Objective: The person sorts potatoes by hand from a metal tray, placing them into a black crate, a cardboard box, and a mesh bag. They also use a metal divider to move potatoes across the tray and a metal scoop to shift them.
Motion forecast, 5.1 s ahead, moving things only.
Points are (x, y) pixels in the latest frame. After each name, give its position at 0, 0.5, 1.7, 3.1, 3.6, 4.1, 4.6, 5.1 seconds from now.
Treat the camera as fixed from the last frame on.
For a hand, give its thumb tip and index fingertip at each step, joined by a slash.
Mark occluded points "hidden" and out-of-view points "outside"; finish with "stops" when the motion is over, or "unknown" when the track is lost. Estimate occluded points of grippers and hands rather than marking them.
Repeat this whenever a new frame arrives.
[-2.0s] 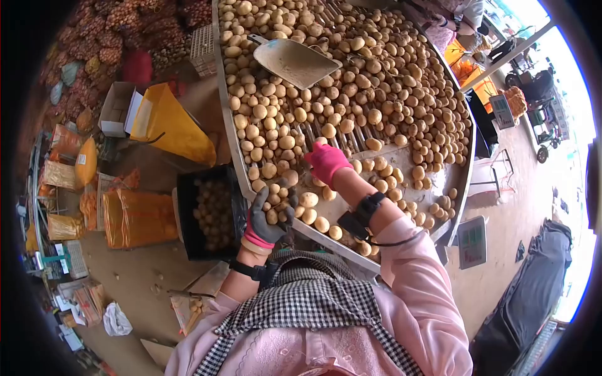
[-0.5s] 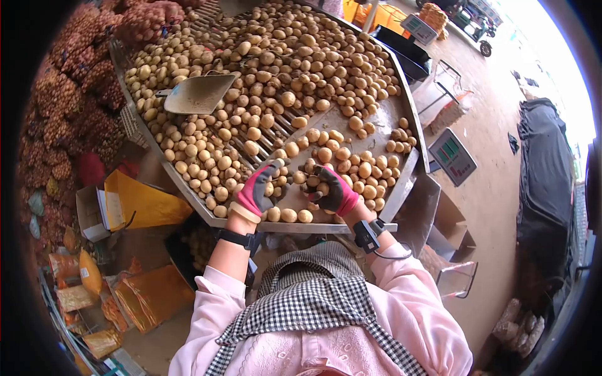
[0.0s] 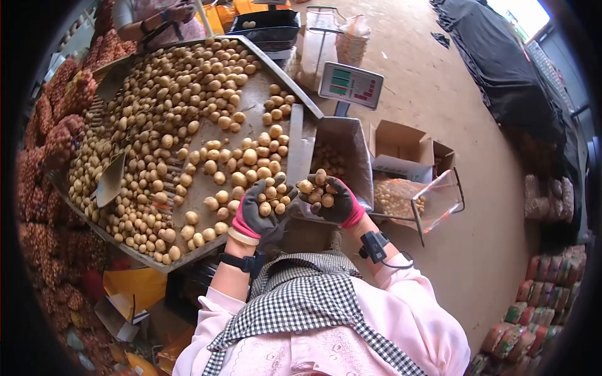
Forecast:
handful of small potatoes: (273, 196) (440, 200) hidden hidden hidden hidden hidden hidden
handful of small potatoes: (318, 190) (442, 211) hidden hidden hidden hidden hidden hidden
handful of small potatoes: hidden hidden hidden hidden (192, 184) (198, 192) (196, 182) (195, 172)
left hand: (272, 186)/(285, 180) (441, 185)/(446, 191) (250, 204)/(244, 196) (182, 179)/(190, 166) (183, 183)/(190, 172) (192, 187)/(197, 182) (205, 174)/(202, 165) (186, 168)/(193, 157)
right hand: (331, 180)/(313, 177) (453, 207)/(444, 199) (255, 146)/(252, 137) (242, 161)/(242, 146) (239, 154)/(235, 146) (230, 139)/(230, 133) (240, 128)/(235, 127) (234, 129)/(234, 117)

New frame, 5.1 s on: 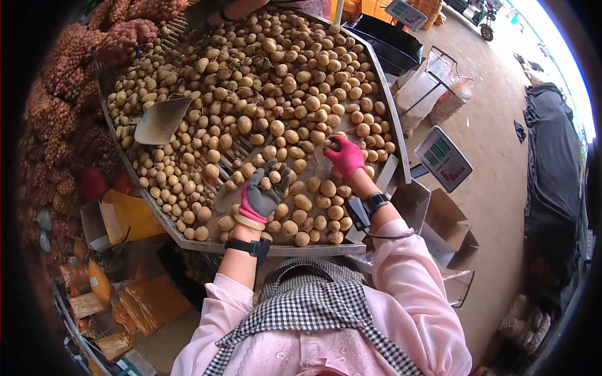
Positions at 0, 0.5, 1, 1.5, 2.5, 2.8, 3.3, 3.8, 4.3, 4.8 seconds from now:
handful of small potatoes: (270, 180) (332, 192) (406, 224) (439, 289) hidden hidden hidden hidden hidden hidden
few small potatoes: hidden hidden hidden hidden hidden hidden (248, 216) (250, 211) (221, 218) (218, 231)
left hand: (263, 170)/(275, 161) (325, 186)/(327, 176) (336, 171)/(348, 167) (270, 171)/(273, 163) (269, 202)/(272, 199) (280, 203)/(288, 196) (237, 209)/(246, 203) (240, 203)/(249, 197) (213, 205)/(218, 194) (206, 219)/(217, 208)
right hand: (329, 151)/(333, 137) (333, 186)/(316, 187) (421, 222)/(411, 212) (455, 296)/(453, 298) (362, 149)/(364, 141) (348, 143)/(348, 139) (272, 151)/(274, 139) (288, 125)/(289, 112) (235, 137)/(233, 123) (246, 122)/(245, 105)

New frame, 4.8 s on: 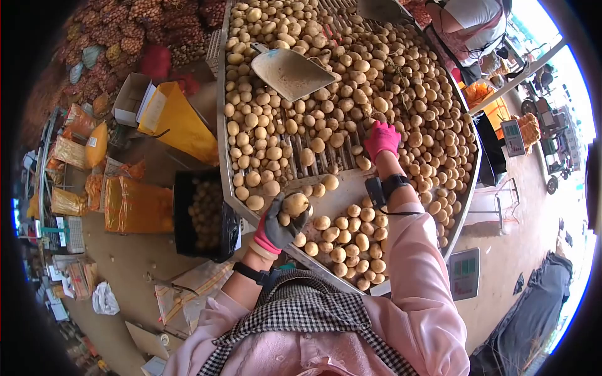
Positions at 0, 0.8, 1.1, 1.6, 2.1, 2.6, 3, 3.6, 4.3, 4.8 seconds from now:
few small potatoes: (284, 219) (251, 254) (228, 287) (202, 293) (182, 305) (183, 299) hidden hidden hidden hidden
large potato: (295, 204) (257, 233) (229, 270) (193, 278) (176, 273) (166, 279) (173, 284) (162, 284) (172, 290) hidden
yellow potato: hidden (304, 227) (270, 267) (167, 253) hidden hidden hidden hidden hidden hidden
left hand: (282, 201)/(298, 198) (255, 241)/(255, 228) (214, 274)/(226, 262) (190, 286)/(195, 275) (174, 294)/(178, 287) (171, 291)/(179, 282) (178, 289)/(163, 279) (167, 291)/(150, 279) (181, 294)/(172, 284) (265, 290)/(274, 281)
right hand: (367, 141)/(375, 127) (303, 234)/(298, 217) (270, 269)/(265, 259) (195, 284)/(184, 261) (178, 266)/(170, 263) (168, 275)/(164, 266) (176, 293)/(172, 286) (164, 273)/(162, 270) (223, 268)/(218, 272) (410, 362)/(410, 360)

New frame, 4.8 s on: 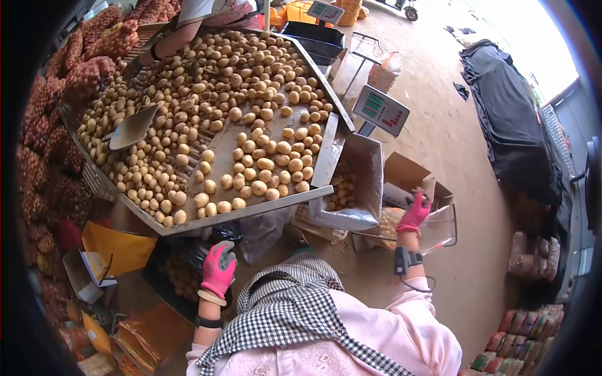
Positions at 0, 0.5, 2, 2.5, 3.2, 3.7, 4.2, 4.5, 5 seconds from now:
round potato: hidden hidden (236, 208) (198, 245) (190, 313) outside (219, 330) (203, 303) (198, 268)
round potato: hidden hidden (241, 177) (207, 232) (177, 299) (181, 298) (185, 297) (188, 296) (191, 249)
oval potato: hidden hidden hidden hidden (198, 258) (182, 279) (182, 282) hidden hidden
left hand: (234, 258)/(230, 245) (234, 212)/(225, 196) (239, 202)/(229, 190) (181, 244)/(186, 222) (184, 309)/(172, 299) outside (210, 326)/(211, 318) (177, 301)/(190, 286) (183, 249)/(194, 242)
right hand: (419, 193)/(418, 193) (423, 203)/(428, 199) (251, 165)/(240, 160) (243, 181)/(231, 173) (189, 246)/(192, 258) (172, 264)/(173, 281) (173, 281)/(178, 281) (179, 261)/(162, 244) (240, 191)/(228, 179)

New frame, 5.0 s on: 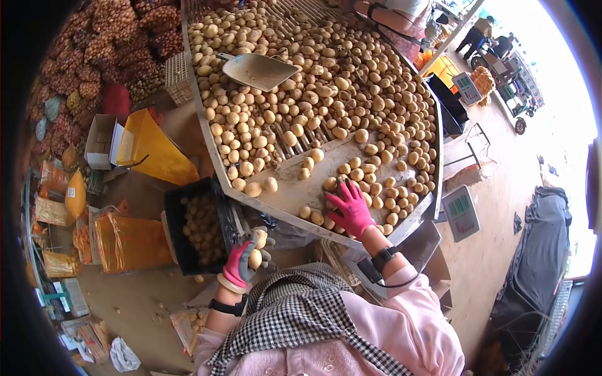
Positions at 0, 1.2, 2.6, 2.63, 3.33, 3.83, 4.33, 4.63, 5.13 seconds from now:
handful of large potatoes: hidden hidden (306, 215) (305, 216) (195, 266) (193, 287) (189, 296) (186, 302) (181, 314)
large oval potato: hidden hidden (364, 172) (354, 179) (258, 265) (223, 277) hidden hidden hidden
left hand: (252, 234)/(264, 231) (317, 180)/(308, 168) (293, 202)/(318, 198) (293, 202)/(320, 200) (182, 270)/(184, 261) (186, 289)/(185, 278) (180, 322)/(175, 309) (201, 304)/(202, 292) (170, 312)/(173, 301)
right hand: (330, 212)/(328, 195) (371, 144)/(375, 138) (369, 184)/(365, 167) (361, 188)/(355, 170) (258, 258)/(248, 254) (223, 275)/(222, 272) (197, 336)/(168, 323) (205, 314)/(183, 309) (130, 266)/(104, 247)

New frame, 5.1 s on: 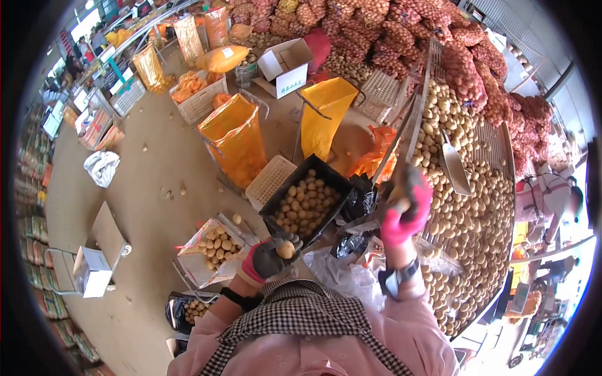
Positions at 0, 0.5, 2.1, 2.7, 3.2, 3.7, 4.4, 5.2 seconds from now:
handful of large potatoes: (285, 249) (292, 222) (401, 308) (399, 312) (407, 298) (403, 275) (301, 224) (320, 210)
yellow potato: hidden hidden hidden hidden (422, 309) (438, 290) (396, 145) hidden
left hand: (278, 238)/(290, 235) (281, 218)/(291, 209) (408, 304)/(410, 305) (409, 300)/(409, 303) (409, 304)/(417, 288) (402, 258)/(414, 262) (291, 211)/(303, 204) (314, 194)/(327, 202)
right hand: (385, 205)/(411, 181) (361, 214)/(363, 207) (443, 298)/(448, 292) (421, 313)/(427, 299) (417, 318)/(426, 304) (438, 286)/(438, 279) (385, 153)/(408, 128) (392, 263)/(395, 254)

